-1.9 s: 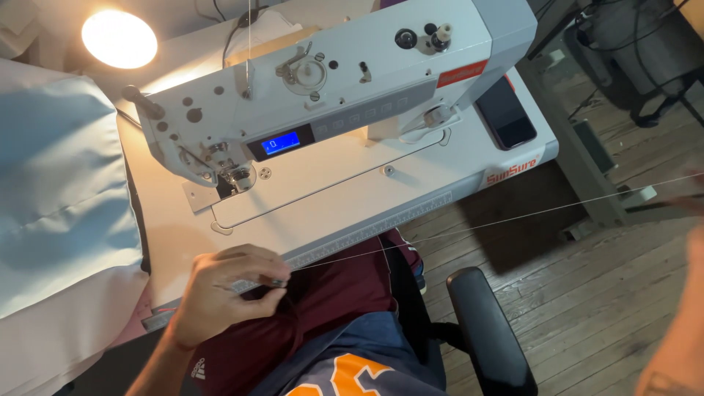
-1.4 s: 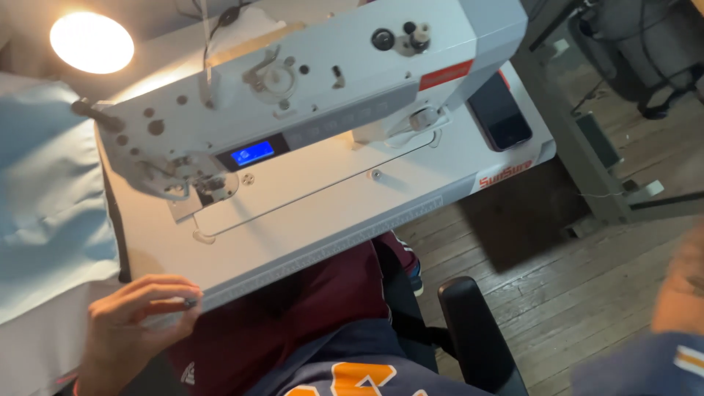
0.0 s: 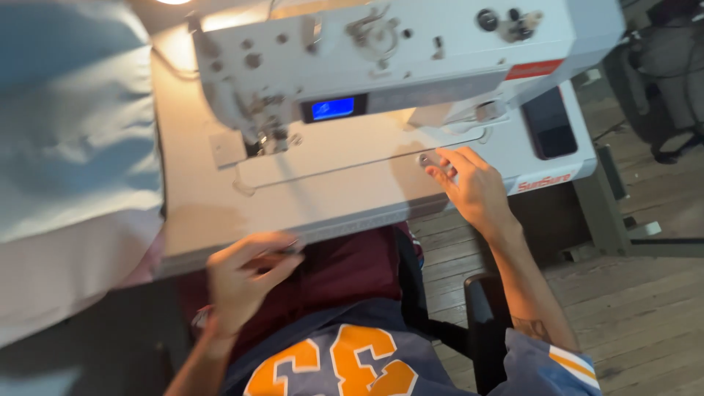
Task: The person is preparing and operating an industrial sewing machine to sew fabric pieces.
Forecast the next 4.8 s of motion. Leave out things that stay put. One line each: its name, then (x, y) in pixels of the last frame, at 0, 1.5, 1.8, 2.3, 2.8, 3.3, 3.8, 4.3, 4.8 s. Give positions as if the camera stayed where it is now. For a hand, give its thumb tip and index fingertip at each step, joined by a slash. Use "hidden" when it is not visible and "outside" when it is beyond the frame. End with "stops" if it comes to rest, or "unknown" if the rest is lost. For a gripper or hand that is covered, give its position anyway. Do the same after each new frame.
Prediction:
metal bobbin case: (293, 250) (320, 302) (320, 310) (301, 337) (302, 358) (271, 358) (272, 328) (267, 318) (265, 317)
small metal bobbin: (424, 161) (357, 270) (352, 274) hidden hidden hidden hidden hidden hidden
left hand: (294, 259)/(290, 239) (316, 316)/(322, 284) (297, 309)/(324, 294) (301, 332)/(311, 309) (296, 369)/(299, 340) (247, 366)/(278, 343) (249, 325)/(275, 323) (245, 315)/(271, 320) (243, 320)/(260, 313)
right hand: (431, 176)/(439, 154) (321, 334)/(314, 307) (319, 348)/(321, 332) (303, 369)/(304, 347) (313, 363)/(310, 355) (288, 377)/(289, 375) (275, 363)/(268, 368) (273, 353)/(262, 354) (269, 355)/(257, 356)

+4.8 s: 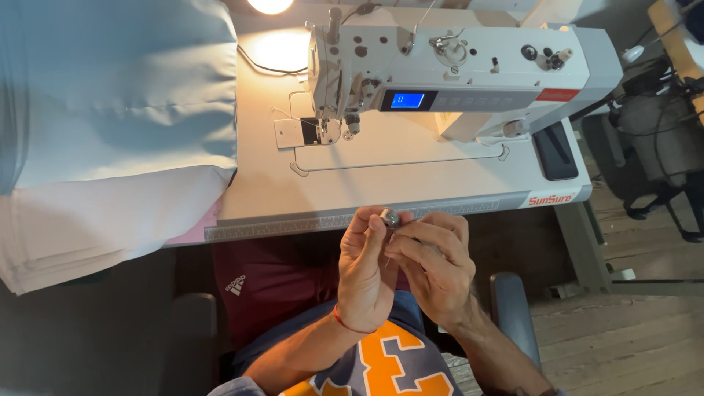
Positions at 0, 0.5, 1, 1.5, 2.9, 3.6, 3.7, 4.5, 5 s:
metal bobbin case: (391, 218) (382, 221) (375, 222) (382, 224) hidden hidden hidden hidden hidden
left hand: (372, 220)/(385, 215) (358, 222)/(379, 222) (355, 220)/(378, 220) (360, 220)/(386, 220) (309, 213)/(306, 203) (301, 220)/(298, 210) (299, 226)/(296, 215) (300, 239)/(296, 225) (311, 230)/(308, 216)
right hand: (389, 252)/(391, 242) (392, 258)/(393, 255) (392, 273)/(398, 270) (394, 279)/(400, 277) (404, 182)/(403, 174) (373, 181)/(373, 178) (372, 183)/(371, 180) (368, 193)/(368, 189) (368, 194)/(366, 190)

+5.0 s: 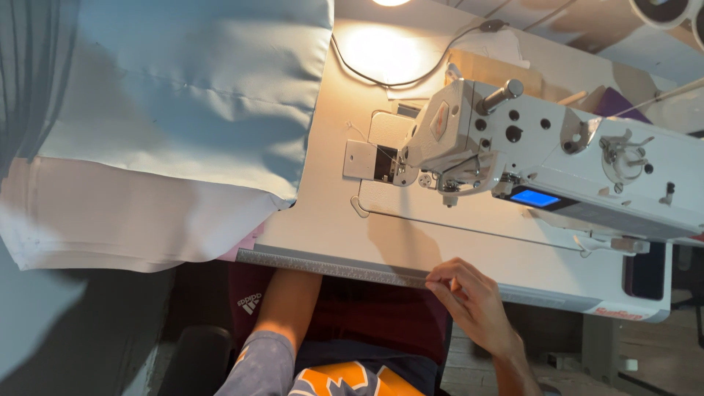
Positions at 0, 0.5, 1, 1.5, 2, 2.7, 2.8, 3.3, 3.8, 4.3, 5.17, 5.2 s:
metal slide plate: (360, 161) (360, 161) (360, 161) (373, 163) (372, 160) (371, 165) (372, 166) (381, 168) (381, 164) (379, 167) (379, 180) (379, 180)
left hand: (337, 247)/(339, 230) (337, 252)/(338, 234) (365, 256)/(359, 233) (353, 156)/(368, 123) (373, 157)/(375, 118) (350, 186)/(359, 165) (355, 168)/(364, 148) (377, 139)/(374, 134) (363, 147)/(362, 141) (360, 139)/(357, 136) (364, 155)/(362, 148) (364, 155)/(362, 148)
right hand: (432, 285)/(431, 278) (412, 269)/(413, 264) (405, 282)/(406, 264) (349, 218)/(360, 175) (349, 210)/(374, 173) (358, 211)/(366, 180) (358, 212)/(366, 180) (353, 209)/(362, 180) (355, 202)/(363, 171) (356, 206)/(370, 178) (428, 219)/(433, 210) (429, 216)/(435, 204)

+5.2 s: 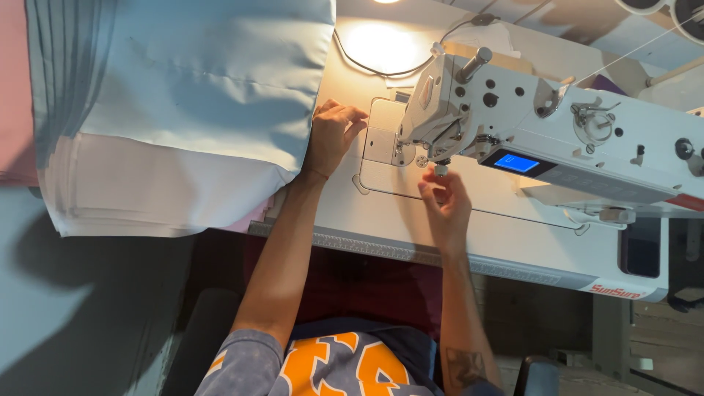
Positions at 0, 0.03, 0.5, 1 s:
left hand: (366, 125)/(364, 118) (366, 125)/(364, 118) (364, 125)/(365, 120) (374, 110)/(372, 109)
right hand: (424, 183)/(428, 176) (425, 180)/(431, 170) (435, 162)/(437, 151) (434, 161)/(436, 149)

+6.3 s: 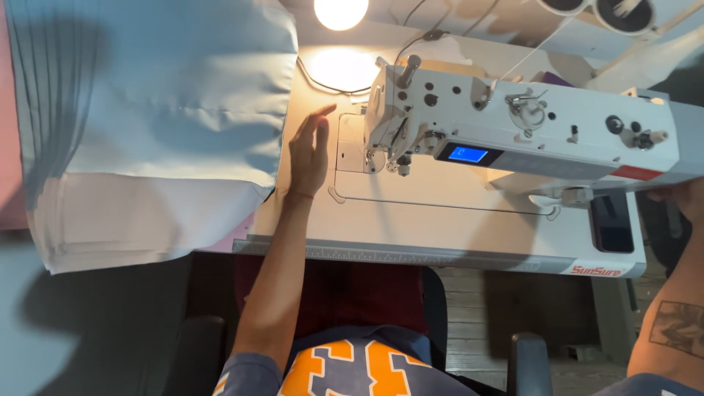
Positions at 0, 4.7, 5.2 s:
left hand: (324, 120)/(335, 107) (400, 54)/(407, 69) (395, 53)/(402, 66)

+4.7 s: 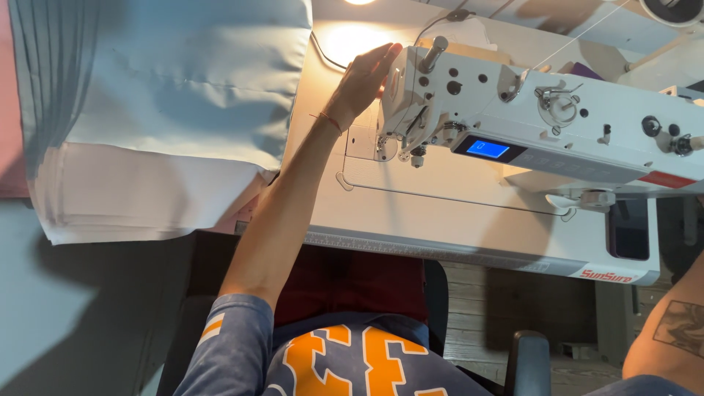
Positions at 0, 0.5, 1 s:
left hand: (397, 46)/(406, 62) (392, 44)/(401, 58) (382, 44)/(399, 56)

